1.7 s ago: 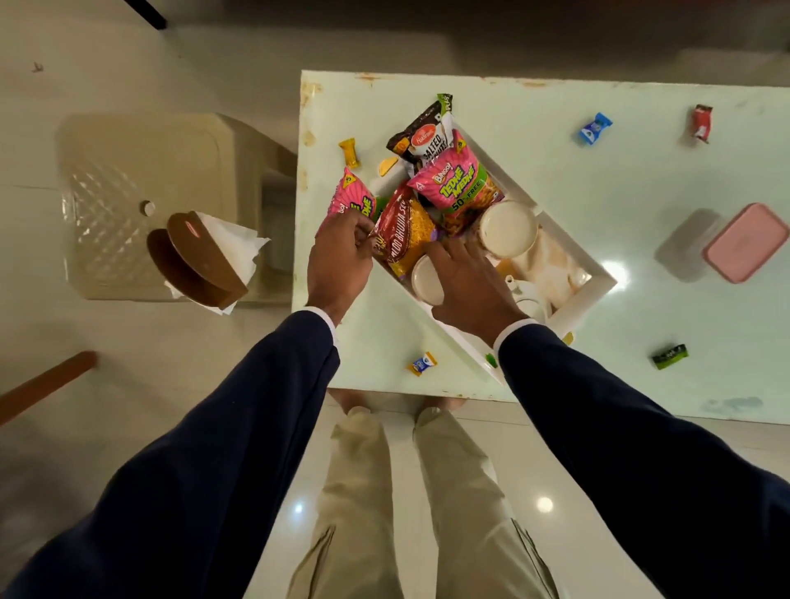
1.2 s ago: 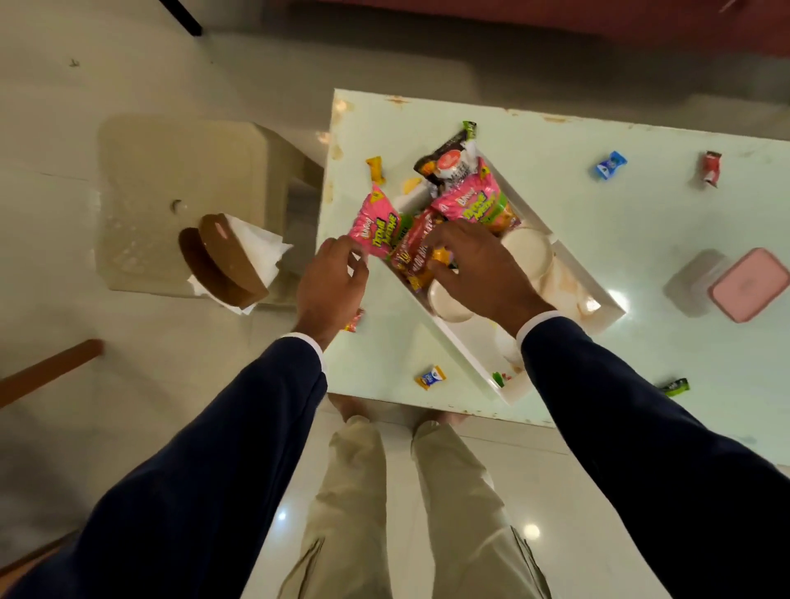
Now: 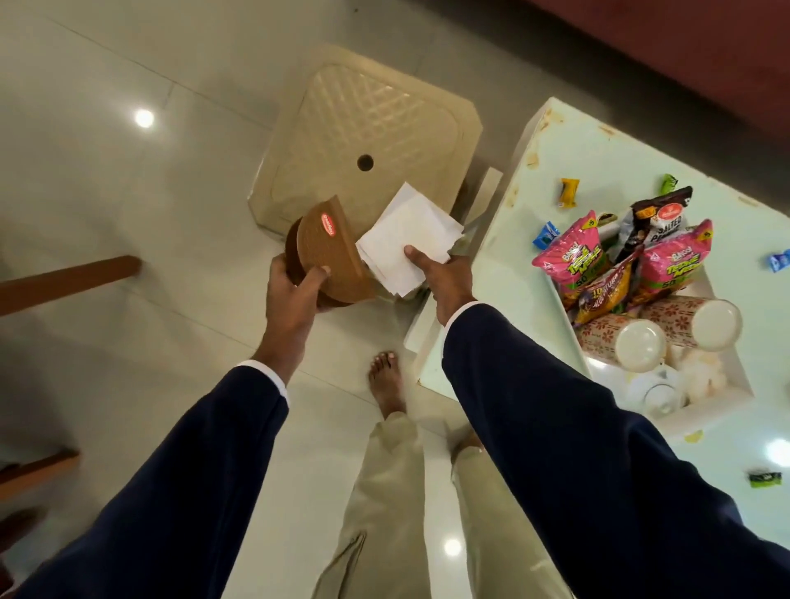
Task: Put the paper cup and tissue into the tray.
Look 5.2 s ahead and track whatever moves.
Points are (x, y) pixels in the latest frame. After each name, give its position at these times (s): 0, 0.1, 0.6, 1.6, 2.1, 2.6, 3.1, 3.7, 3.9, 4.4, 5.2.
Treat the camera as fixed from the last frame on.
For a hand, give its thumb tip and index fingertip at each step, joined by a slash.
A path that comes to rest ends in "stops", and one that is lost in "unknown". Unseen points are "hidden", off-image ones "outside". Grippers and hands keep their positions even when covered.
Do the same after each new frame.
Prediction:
brown tissue holder: (331, 253) (328, 253) (371, 252) (720, 424) (688, 414) (662, 406) (650, 373) (698, 346) stops
white tissues: (409, 238) (407, 236) (490, 268) outside (762, 460) (700, 404) (696, 390) (770, 365) stops
left hand: (325, 266)/(307, 253) (323, 267)/(307, 255) (371, 271)/(346, 242) (770, 470)/(779, 403) (757, 468)/(730, 429) (699, 427)/(688, 393) (690, 399)/(680, 388) (704, 317)/(697, 305) (646, 269)/(636, 233) (628, 231)/(598, 216) (567, 296)/(545, 279)
right hand: (405, 247)/(429, 251) (402, 245)/(432, 249) (486, 278)/(497, 267) outside outside/(783, 446) (738, 427)/(726, 384) (726, 405)/(708, 366) (727, 444)/(752, 432) (702, 422)/(715, 434) (678, 415)/(689, 420) (768, 376)/(769, 365)

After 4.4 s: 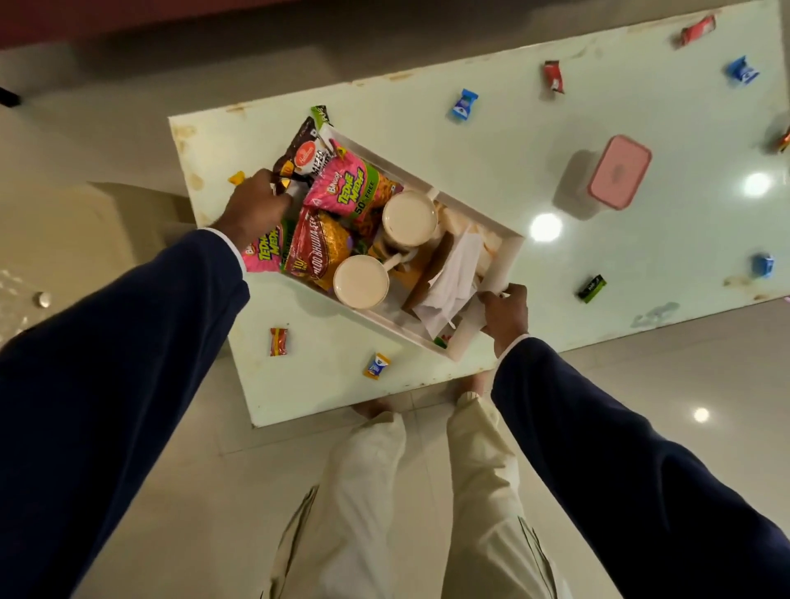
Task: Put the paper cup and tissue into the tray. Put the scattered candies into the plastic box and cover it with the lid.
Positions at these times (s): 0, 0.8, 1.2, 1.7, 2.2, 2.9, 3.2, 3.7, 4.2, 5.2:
white rectangular tray: (395, 247) (408, 242) (406, 235) stops
clear plastic box: (616, 175) (616, 175) (616, 175) (616, 175) (616, 175) (616, 175) (613, 174) (710, 237) (678, 227) (650, 185)
pink lid: (620, 172) (620, 172) (620, 172) (620, 172) (620, 172) (620, 172) (608, 171) (710, 235) (752, 180) (704, 193)
left hand: (299, 188)/(281, 188) (302, 274)/(282, 270) (300, 263)/(280, 258) (314, 299)/(274, 293) (293, 280)/(266, 261) (572, 221)/(594, 206) (603, 230)/(623, 217) (705, 192)/(710, 219) (689, 180)/(691, 205) (664, 191)/(628, 189)
right hand: (479, 294)/(497, 288) (519, 210)/(521, 197) (514, 204)/(516, 192) (520, 245)/(513, 215) (500, 314)/(484, 294) (625, 218)/(662, 144) (615, 215)/(631, 135) (742, 273)/(753, 186) outside/(768, 174) (680, 203)/(668, 186)

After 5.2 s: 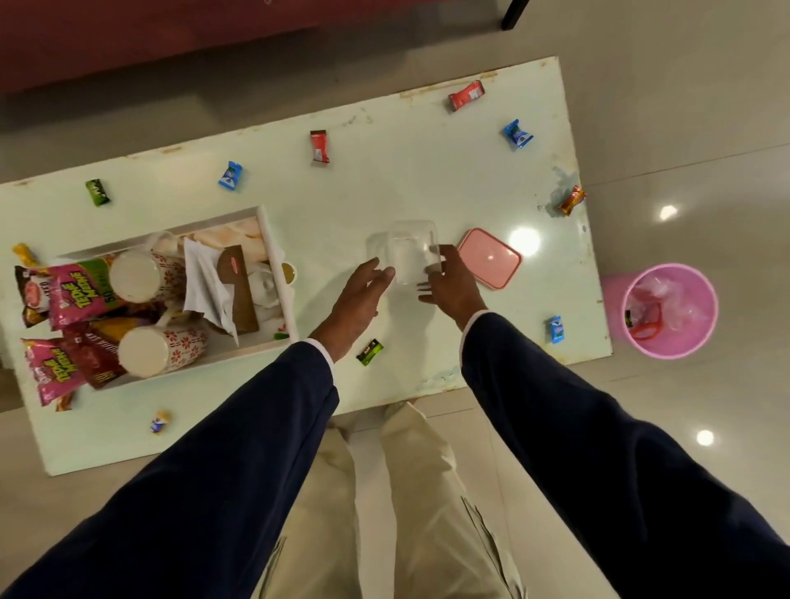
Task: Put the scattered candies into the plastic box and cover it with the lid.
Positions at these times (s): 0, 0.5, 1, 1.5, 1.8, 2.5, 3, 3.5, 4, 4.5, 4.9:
blue and yellow candy: (159, 421) (159, 421) (159, 421) (154, 423) (171, 424) (293, 368) (385, 327) (456, 259) (415, 262) stops
orange and red candy: hidden hidden (55, 401) (55, 401) (97, 410) (136, 415) (351, 345) (415, 258) (402, 250) stops
left hand: (388, 268)/(380, 259) (300, 368)/(309, 355) (98, 489)/(107, 470) (66, 411)/(43, 393) (85, 418)/(80, 414) (133, 422)/(131, 417) (345, 332)/(356, 334) (417, 263)/(432, 258) (380, 262)/(383, 250) (169, 296)/(185, 283) outside
right hand: (432, 274)/(430, 254) (381, 347)/(391, 307) (163, 451)/(145, 424) (137, 440)/(142, 437) (136, 424)/(147, 424) (238, 394)/(236, 397) (382, 337)/(373, 323) (455, 266)/(463, 268) (437, 277)/(431, 269) (194, 297)/(189, 297) outside

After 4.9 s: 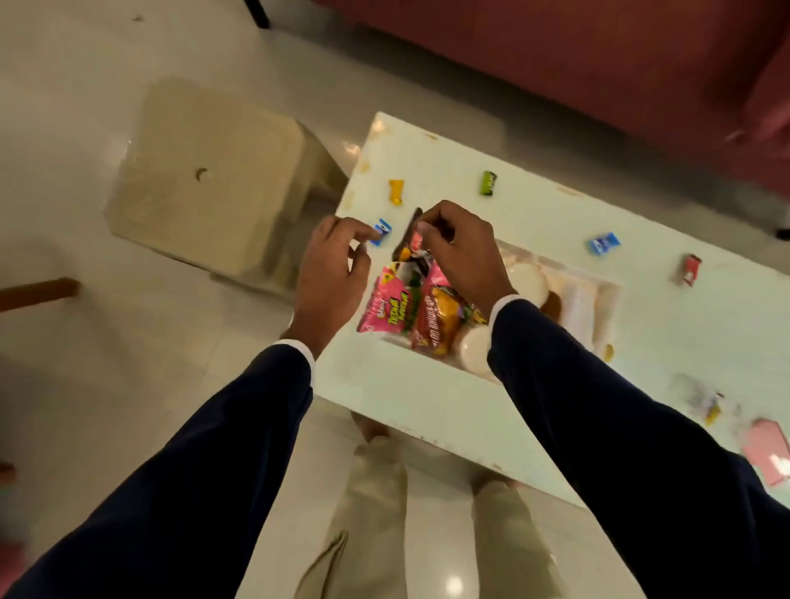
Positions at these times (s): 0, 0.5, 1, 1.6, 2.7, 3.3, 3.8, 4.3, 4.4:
blue candy: (380, 231) (380, 228) (352, 220) (616, 385) (746, 445) hidden hidden hidden hidden
yellow candy: (396, 191) (397, 185) (404, 184) (645, 410) hidden hidden hidden hidden hidden
green and black candy: (488, 183) (488, 183) (488, 183) (488, 183) (488, 183) (488, 183) (489, 182) (555, 194) (583, 234)
left hand: (354, 250)/(371, 238) (371, 232)/(368, 217) (348, 226)/(346, 231) (596, 380)/(588, 381) (698, 385)/(698, 389) (505, 206)/(511, 200) (499, 186)/(486, 166) (557, 202)/(551, 199) (598, 216)/(583, 227)
right hand: (425, 226)/(421, 231) (386, 200)/(392, 175) (391, 184)/(399, 178) (643, 418)/(652, 402) (763, 430)/(757, 421) (624, 266)/(621, 248) (572, 238)/(590, 227) (628, 274)/(634, 262) (659, 303)/(663, 285)

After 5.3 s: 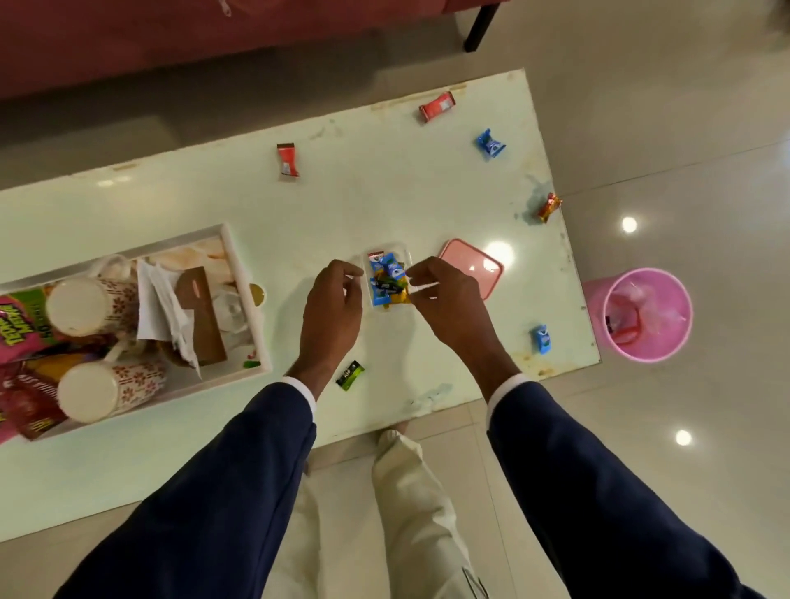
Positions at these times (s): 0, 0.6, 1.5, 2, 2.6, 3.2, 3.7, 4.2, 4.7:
green and black candy: (349, 374) (354, 373) (386, 296) (373, 271) (373, 271) (373, 271) hidden hidden hidden
blue candy: (541, 338) (541, 338) (471, 325) (390, 270) hidden hidden hidden hidden hidden
red candy: (288, 159) (288, 159) (288, 159) (288, 159) (312, 190) (340, 226) (374, 282) (389, 270) hidden
red candy: (436, 106) (436, 106) (436, 106) (436, 106) (436, 106) (422, 151) (400, 275) (387, 255) hidden
shiny orange candy: (548, 206) (548, 206) (548, 206) (548, 206) (548, 206) (548, 206) (548, 206) (548, 206) (534, 227)
left hand: (353, 280)/(359, 279) (355, 380)/(345, 376) (387, 285)/(374, 292) (345, 264)/(352, 262) (304, 175)/(295, 160) (342, 217)/(341, 208) (372, 270)/(371, 265) (375, 235)/(387, 232) (473, 175)/(483, 154)
right hand: (420, 294)/(413, 276) (443, 374)/(425, 366) (466, 331)/(479, 326) (404, 257)/(419, 264) (414, 154)/(412, 143) (428, 150)/(431, 143) (395, 281)/(400, 280) (476, 250)/(472, 246) (537, 233)/(528, 228)

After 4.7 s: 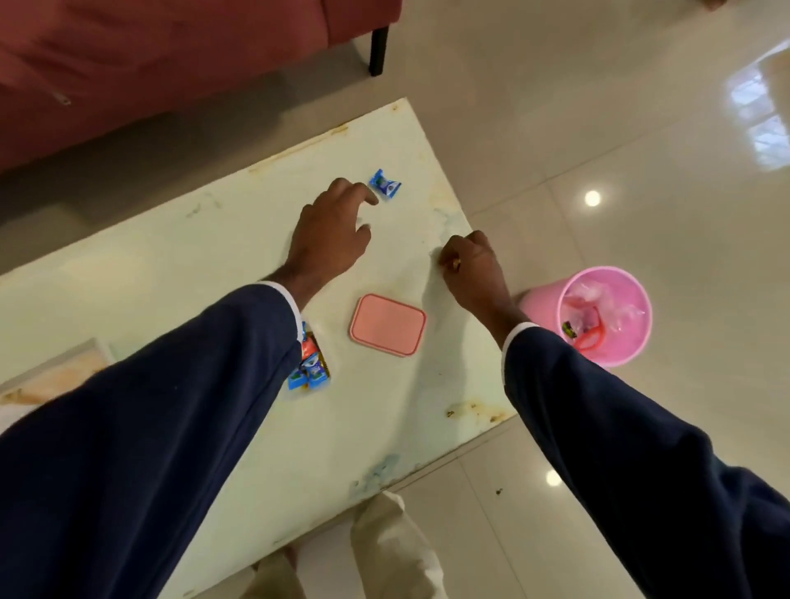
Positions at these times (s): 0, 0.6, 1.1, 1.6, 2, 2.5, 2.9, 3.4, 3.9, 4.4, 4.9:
clear plastic box: (307, 361) (307, 361) (307, 361) (307, 361) (307, 361) (307, 361) (295, 359) (296, 359) (299, 359) (301, 357) (255, 377)
pink lid: (388, 325) (388, 325) (388, 325) (388, 325) (369, 323) (384, 327) (310, 350) (294, 356) (296, 357) (298, 355) (252, 374)
shiny orange candy: (453, 262) (445, 281) (330, 347) (293, 353) (293, 353) (293, 353) hidden hidden hidden hidden hidden
blue candy: (384, 185) (377, 196) (274, 349) (291, 332) (291, 332) (291, 332) hidden hidden hidden hidden hidden
left hand: (365, 228)/(372, 202) (383, 204)/(383, 198) (280, 361)/(268, 354) (258, 393)/(264, 386) (262, 401)/(257, 377) (263, 387)/(253, 369) (269, 366)/(253, 340) (285, 385)/(248, 329) (278, 390)/(244, 327) (281, 389)/(255, 320) (236, 409)/(222, 374)
right hand: (455, 270)/(445, 266) (444, 290)/(445, 279) (332, 361)/(337, 351) (356, 362)/(352, 348) (364, 365)/(366, 304) (382, 326)/(381, 323) (307, 349)/(324, 314) (278, 368)/(294, 299) (282, 369)/(294, 297) (284, 369)/(297, 297) (255, 392)/(250, 319)

